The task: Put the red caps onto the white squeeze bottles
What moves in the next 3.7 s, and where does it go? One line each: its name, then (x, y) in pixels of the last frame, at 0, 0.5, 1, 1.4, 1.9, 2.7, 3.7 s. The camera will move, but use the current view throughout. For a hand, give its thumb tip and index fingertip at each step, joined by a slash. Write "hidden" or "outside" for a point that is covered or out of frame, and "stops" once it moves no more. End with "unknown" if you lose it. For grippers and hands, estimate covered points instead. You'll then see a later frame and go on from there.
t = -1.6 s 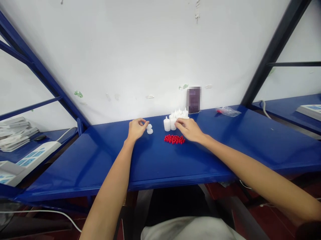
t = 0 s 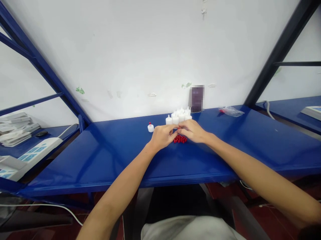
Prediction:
white squeeze bottle: (184, 131) (179, 129) (174, 127) (150, 117) (153, 126) (159, 142) hidden
left hand: (177, 131)/(179, 128) (176, 132)/(178, 132) (178, 128)/(178, 127) (149, 116)/(147, 118) (150, 118)/(146, 123) (160, 140)/(159, 142) (148, 120)/(147, 117)
right hand: (178, 130)/(182, 135) (178, 131)/(181, 135) (176, 127)/(173, 127) (184, 120)/(177, 120) (185, 111)/(181, 121) (178, 121)/(176, 124) (177, 122)/(176, 126)

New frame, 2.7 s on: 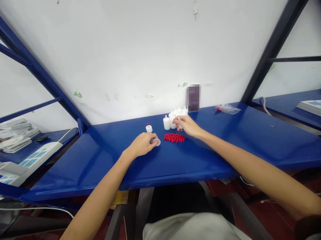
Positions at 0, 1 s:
left hand: (159, 141)/(158, 142) (145, 121)/(145, 118)

